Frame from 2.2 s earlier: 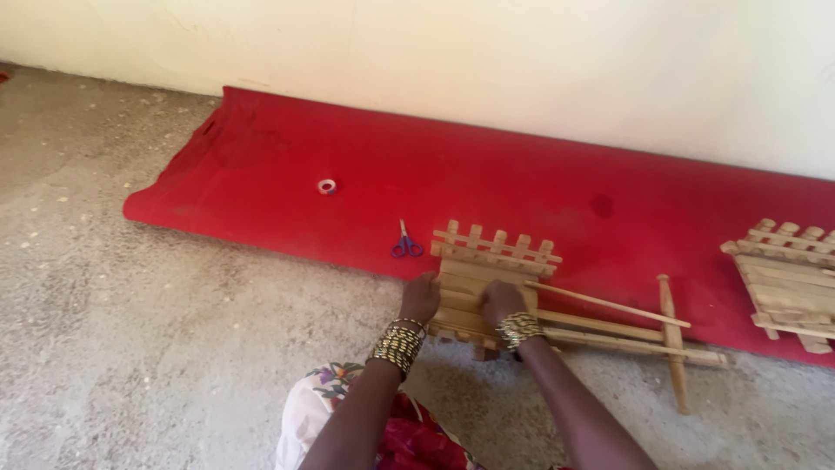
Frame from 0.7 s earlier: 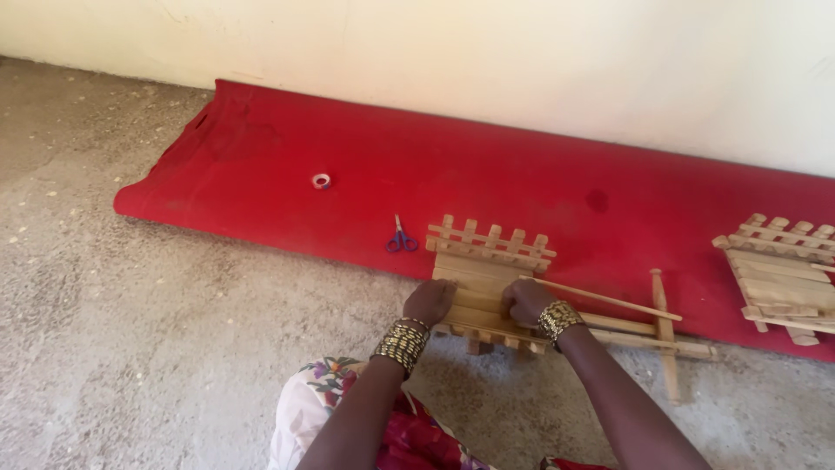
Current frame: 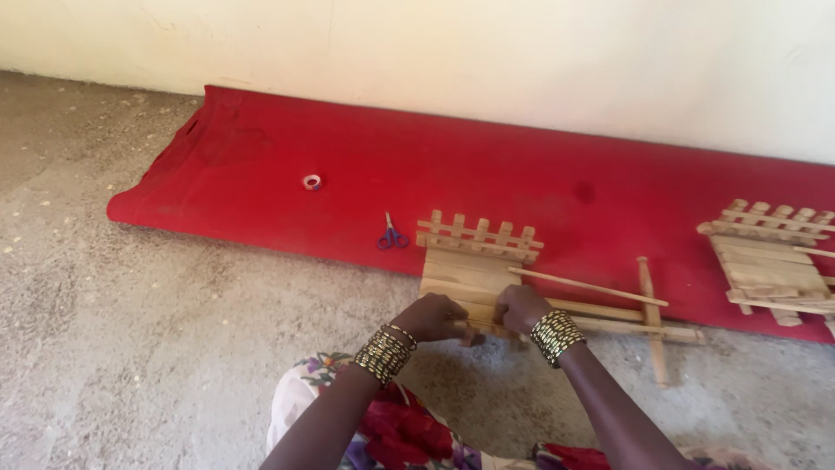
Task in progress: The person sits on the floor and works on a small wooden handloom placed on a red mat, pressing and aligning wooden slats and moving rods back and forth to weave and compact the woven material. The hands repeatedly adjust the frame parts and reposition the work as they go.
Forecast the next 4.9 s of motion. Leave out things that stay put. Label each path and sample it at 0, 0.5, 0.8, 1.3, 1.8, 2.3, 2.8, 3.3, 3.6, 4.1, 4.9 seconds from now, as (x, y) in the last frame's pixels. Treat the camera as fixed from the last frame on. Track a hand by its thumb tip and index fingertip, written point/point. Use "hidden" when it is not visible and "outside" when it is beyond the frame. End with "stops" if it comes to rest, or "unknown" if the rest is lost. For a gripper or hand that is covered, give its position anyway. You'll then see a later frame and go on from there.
small wooden loom frame with slatted rails and long rods: (471, 283) (498, 350) (492, 348) (477, 334) (482, 335) (502, 316) (511, 217) (511, 200) (511, 201) (518, 189) (504, 182)
left hand: (467, 330)/(463, 321) (475, 403)/(472, 385) (474, 403)/(479, 373) (433, 394)/(432, 360) (436, 392)/(432, 367) (480, 361)/(492, 349) (498, 243)/(495, 227) (500, 226)/(504, 215) (521, 231)/(520, 200) (532, 223)/(527, 193) (490, 166)/(490, 160)
right hand: (506, 316)/(495, 315) (505, 382)/(495, 388) (540, 390)/(536, 391) (469, 369)/(457, 364) (465, 369)/(455, 369) (525, 356)/(518, 360) (532, 220)/(535, 228) (519, 187)/(514, 184) (568, 190)/(568, 191) (522, 156)/(524, 159) (516, 146)/(516, 147)

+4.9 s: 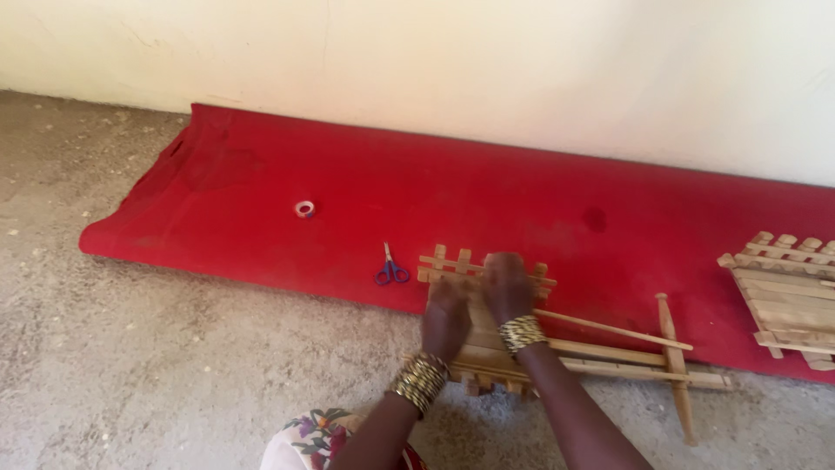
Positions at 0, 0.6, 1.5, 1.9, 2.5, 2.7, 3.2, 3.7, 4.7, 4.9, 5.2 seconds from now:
small wooden loom frame with slatted rails and long rods: (480, 319) (462, 310) (479, 315) (516, 315) (559, 315) (563, 325) (581, 346) (561, 351) (598, 365) (598, 377) (597, 377)
left hand: (459, 299)/(460, 288) (424, 256)/(427, 239) (441, 284)/(456, 250) (492, 291)/(500, 264) (566, 284)/(577, 265) (572, 298)/(582, 273) (618, 362)/(633, 331) (611, 371)/(617, 335) (676, 411)/(676, 364) (666, 419)/(671, 387) (666, 407)/(664, 385)
right hand: (496, 264)/(496, 266) (469, 251)/(469, 252) (475, 275)/(474, 272) (560, 277)/(564, 279) (627, 293)/(625, 291) (661, 310)/(658, 313) (677, 350)/(681, 351) (702, 352)/(702, 360) (712, 368)/(715, 378) (686, 402)/(686, 396) (729, 391)/(729, 397)

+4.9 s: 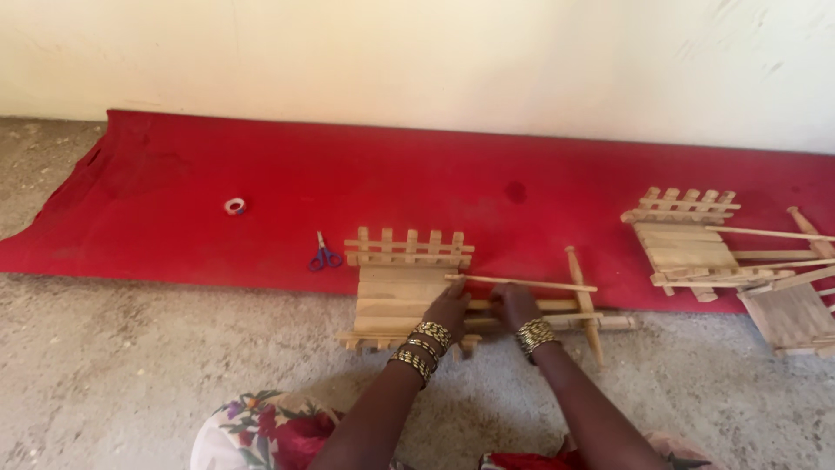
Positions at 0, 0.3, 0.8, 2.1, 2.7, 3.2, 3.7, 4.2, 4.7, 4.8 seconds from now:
small wooden loom frame with slatted rails and long rods: (410, 294) (407, 294) (411, 289) (414, 289) (414, 287) (415, 282) (417, 282) (420, 268) stops
left hand: (467, 320)/(473, 292) (466, 309)/(468, 291) (459, 315)/(468, 312) (466, 315)/(468, 293) (506, 312)/(511, 303) (503, 304)/(511, 308) (507, 299)/(509, 299) (480, 269)/(496, 256) (474, 271)/(492, 254) (475, 273)/(491, 256)
right hand: (491, 304)/(493, 300) (534, 291)/(535, 297) (523, 294)/(526, 299) (461, 318)/(466, 320) (559, 300)/(561, 305) (599, 290)/(605, 299) (526, 296)/(523, 296) (527, 259)/(526, 260) (594, 264)/(590, 245) (588, 263)/(590, 257)

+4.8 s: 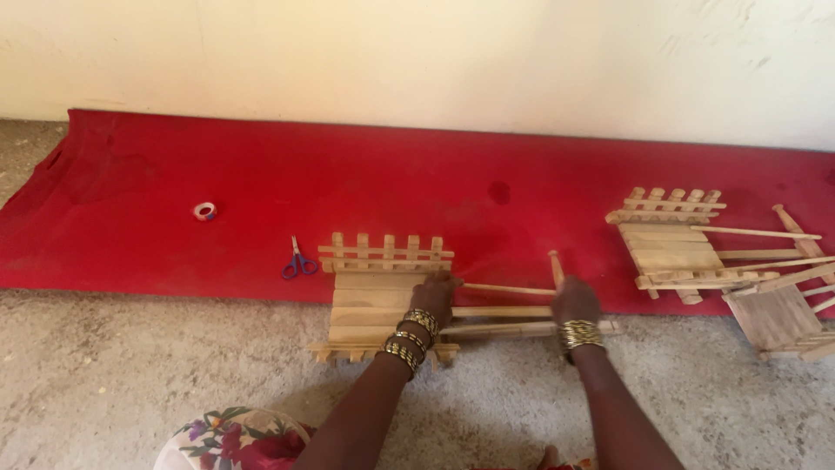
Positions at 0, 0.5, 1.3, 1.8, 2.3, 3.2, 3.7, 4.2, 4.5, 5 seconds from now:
left hand: (444, 302)/(461, 283) (450, 311)/(465, 284) (447, 308)/(466, 279) (441, 306)/(465, 281) (457, 296)/(469, 283) (450, 302)/(463, 275) (431, 344)/(444, 327) (428, 339)/(435, 335) (428, 326)/(433, 318) (335, 318)/(331, 295)
right hand: (560, 286)/(562, 279) (473, 307)/(470, 308) (454, 309)/(457, 308) (527, 297)/(530, 307) (494, 271)/(492, 271) (504, 283)/(497, 296) (491, 321)/(493, 331) (561, 306)/(567, 316) (465, 323)/(463, 324) (419, 292)/(423, 297)

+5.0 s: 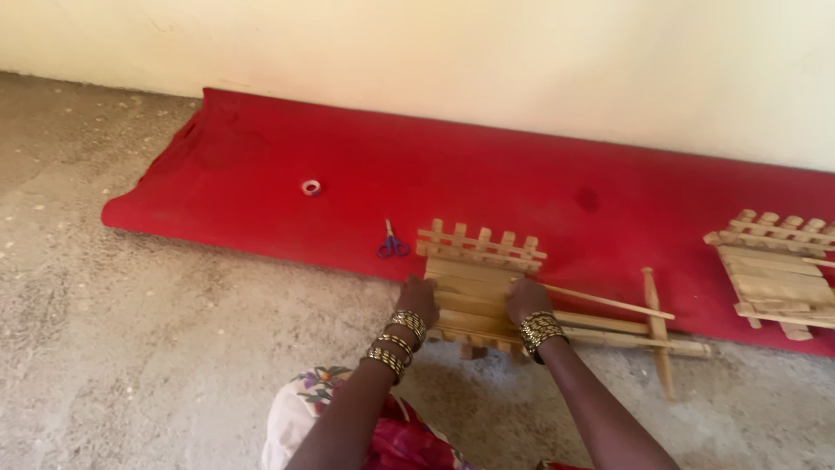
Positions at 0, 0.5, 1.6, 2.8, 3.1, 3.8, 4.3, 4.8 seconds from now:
left hand: (437, 305)/(434, 285) (439, 299)/(424, 280) (432, 291)/(426, 259) (443, 280)/(445, 272) (456, 297)/(456, 296) (451, 288)/(456, 290) (420, 271)/(430, 285) (458, 337)/(469, 323)
right hand: (509, 294)/(511, 299) (497, 275)/(499, 274) (483, 274)/(478, 279) (443, 310)/(441, 310) (523, 317)/(525, 323) (550, 336)/(565, 346) (414, 317)/(414, 317) (500, 338)/(492, 338)

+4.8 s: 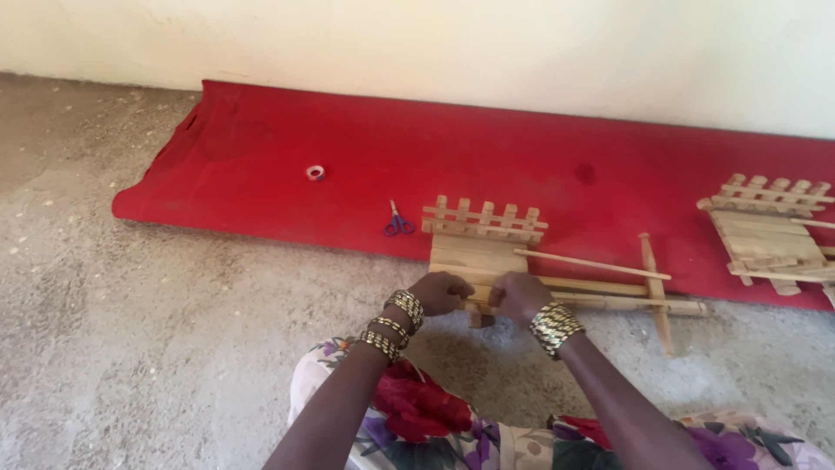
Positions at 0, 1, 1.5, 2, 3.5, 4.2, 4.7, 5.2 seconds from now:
small wooden loom frame with slatted rails and long rods: (479, 264) (482, 256) (481, 246) (482, 246) stops
left hand: (462, 303)/(471, 292) (497, 314)/(497, 294) (503, 291)/(501, 266) (531, 287)/(536, 277) (525, 280)/(529, 274) (526, 274)/(531, 231) (539, 284)/(534, 232) (532, 275)/(531, 229)
right hand: (498, 301)/(491, 302) (555, 280)/(556, 285) (491, 250)/(490, 253) (608, 267)/(613, 281) (655, 275)/(665, 281) (626, 232)/(631, 242) (545, 232)/(539, 236) (678, 249)/(682, 259)

